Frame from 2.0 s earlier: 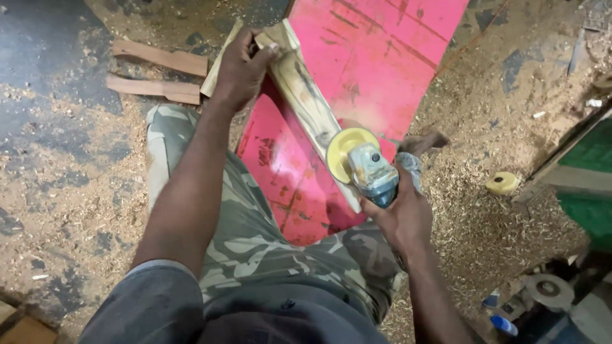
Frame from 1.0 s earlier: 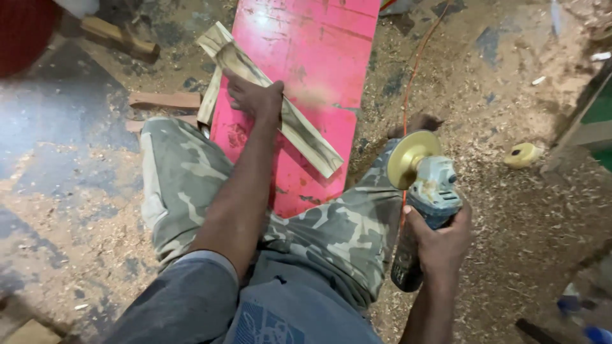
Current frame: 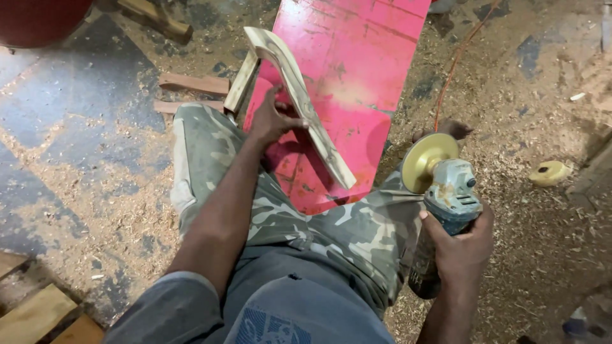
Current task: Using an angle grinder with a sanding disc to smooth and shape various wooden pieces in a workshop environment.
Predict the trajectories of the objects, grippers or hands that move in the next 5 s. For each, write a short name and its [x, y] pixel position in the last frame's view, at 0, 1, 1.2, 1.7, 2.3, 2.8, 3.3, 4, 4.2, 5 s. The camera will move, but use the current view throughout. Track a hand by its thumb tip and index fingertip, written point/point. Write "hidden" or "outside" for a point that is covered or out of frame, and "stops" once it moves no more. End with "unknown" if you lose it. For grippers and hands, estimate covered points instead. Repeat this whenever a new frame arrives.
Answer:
angle grinder with yellow sanding disc: [449, 204] [474, 209] [480, 209] [499, 210] [518, 202] [507, 218] [525, 209] [539, 208] [541, 213] [525, 222]
pale streaked curved wooden piece: [301, 103] [315, 98] [315, 97] [311, 97] [320, 66] [336, 27] stops
reddish-tan curved wooden piece: hidden hidden hidden hidden hidden hidden hidden [413, 154] [450, 91] [335, 130]
left hand: [307, 126]/[285, 86] [345, 183]/[339, 139] [334, 149]/[326, 107] [353, 199]/[372, 172] [323, 78]/[323, 58] [373, 140]/[378, 128] [360, 173]/[355, 163] [417, 153]/[408, 135] [458, 89]/[445, 73] [356, 157]/[366, 133]
right hand: [425, 213]/[466, 197] [445, 218]/[493, 201] [450, 217]/[498, 201] [469, 213]/[510, 204] [533, 203]/[519, 188] [525, 215]/[505, 209] [538, 205]/[519, 200] [558, 205]/[541, 199] [567, 215]/[549, 204] [550, 227]/[536, 203]

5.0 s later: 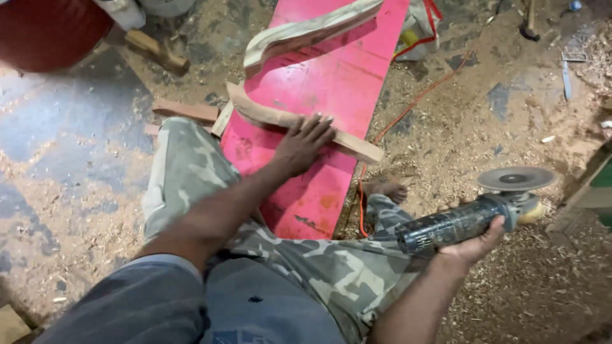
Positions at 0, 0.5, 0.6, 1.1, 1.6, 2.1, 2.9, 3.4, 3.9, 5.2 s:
angle grinder with yellow sanding disc: [478, 216] [428, 194] [392, 182] [302, 153] [258, 130] [252, 125] [304, 149] [347, 164] [267, 135] [319, 156]
left hand: [322, 152]/[331, 128] [231, 119]/[217, 78] [237, 114]/[236, 84] [232, 119]/[243, 100] [235, 122]/[245, 108] [237, 125]/[245, 108] [233, 122]/[240, 103] stops
right hand: [499, 217]/[489, 200] [412, 193]/[431, 180] [373, 195]/[399, 181] [292, 176]/[323, 142] [250, 155]/[279, 120] [242, 146]/[272, 112] [288, 169]/[326, 143] [325, 183]/[366, 167] [256, 157]/[290, 126] [301, 170]/[343, 159]

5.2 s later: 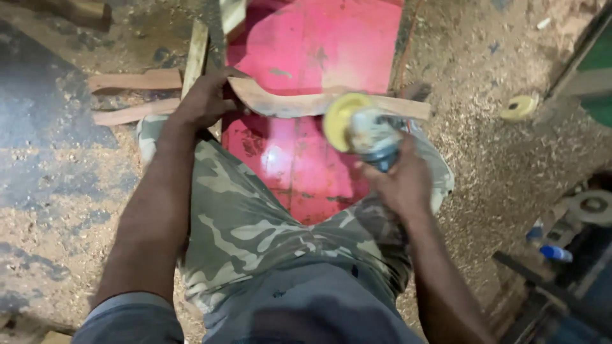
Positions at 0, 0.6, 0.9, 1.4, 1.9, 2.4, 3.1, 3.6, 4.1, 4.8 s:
angle grinder with yellow sanding disc: [374, 140] [355, 146] [360, 137] [388, 139] [316, 139] [287, 126] [366, 133] [414, 139] [458, 147] [403, 125]
right hand: [362, 164]/[399, 135] [349, 177]/[379, 135] [352, 169]/[390, 131] [375, 173]/[410, 133] [317, 168]/[343, 119] [293, 161]/[311, 107] [359, 164]/[393, 114] [399, 168]/[435, 134] [439, 171]/[473, 151] [393, 156]/[423, 112]

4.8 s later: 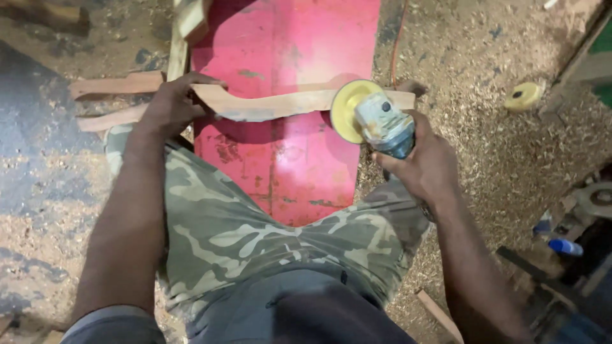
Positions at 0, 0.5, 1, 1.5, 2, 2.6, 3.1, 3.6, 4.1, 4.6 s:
angle grinder with yellow sanding disc: [386, 125] [306, 123] [243, 112] [366, 129] [491, 180] [500, 205] [490, 201] [488, 200] [470, 189] [337, 155]
reddish-tan curved wooden piece: [302, 100] [308, 101] [305, 100] [303, 102] [300, 98] [293, 88] [276, 89] [250, 104] [254, 114] [260, 109]
left hand: [208, 111]/[218, 85] [219, 116]/[221, 85] [219, 112]/[222, 83] [216, 118]/[219, 84] [257, 158]/[236, 98] [285, 105]/[279, 74] [278, 108]/[294, 109] [285, 143]/[282, 135] [268, 159]/[268, 122] [180, 124]/[170, 91]
right hand: [377, 158]/[409, 110] [311, 160]/[326, 98] [252, 149]/[267, 88] [353, 164]/[391, 115] [476, 182]/[510, 166] [490, 202]/[521, 185] [478, 201]/[508, 185] [471, 205]/[502, 186] [449, 197]/[482, 172] [330, 186]/[360, 138]

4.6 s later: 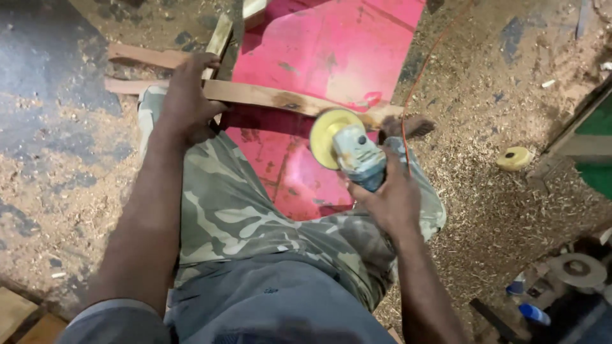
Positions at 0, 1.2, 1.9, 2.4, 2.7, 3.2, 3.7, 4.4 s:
angle grinder with yellow sanding disc: [360, 157] [320, 135] [297, 129] [378, 152] [414, 157] [432, 159] [386, 131] [325, 127]
reddish-tan curved wooden piece: [296, 102] [289, 95] [302, 98] [309, 97] [313, 99] [265, 76] [276, 81] [271, 81]
left hand: [221, 98]/[223, 65] [216, 98]/[223, 74] [215, 99]/[221, 74] [232, 96]/[228, 72] [233, 97]/[229, 73] [186, 59]/[138, 12] [191, 36]/[186, 38] [198, 41]/[173, 38]
right hand: [348, 183]/[383, 147] [309, 162]/[351, 124] [297, 162]/[332, 117] [365, 180]/[404, 147] [396, 183]/[436, 158] [416, 181]/[454, 159] [377, 160]/[413, 119] [320, 158]/[350, 108]

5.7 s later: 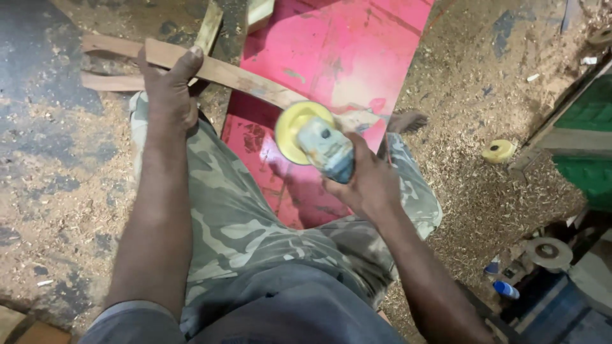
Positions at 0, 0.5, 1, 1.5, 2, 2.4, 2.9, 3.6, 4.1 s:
angle grinder with yellow sanding disc: [325, 148] [367, 155] [472, 198] [480, 223] [471, 222] [432, 197] [329, 131] [291, 103] [277, 101]
reddish-tan curved wooden piece: [266, 90] [270, 92] [291, 103] [389, 18] [323, 112] [326, 108] [288, 86] [239, 82] [310, 101]
left hand: [195, 55]/[154, 39] [199, 55]/[155, 38] [262, 94]/[222, 51] [359, 81]/[343, 61] [312, 93]/[290, 106] [252, 108]/[239, 117] [243, 100]/[231, 71] [243, 94]/[235, 69] [236, 86]/[233, 68]
right hand: [328, 181]/[355, 132] [355, 183]/[389, 140] [450, 204]/[482, 195] [460, 227]/[484, 217] [451, 230]/[478, 218] [415, 212]/[445, 192] [322, 161]/[352, 112] [291, 136]/[315, 83] [282, 136]/[308, 83]

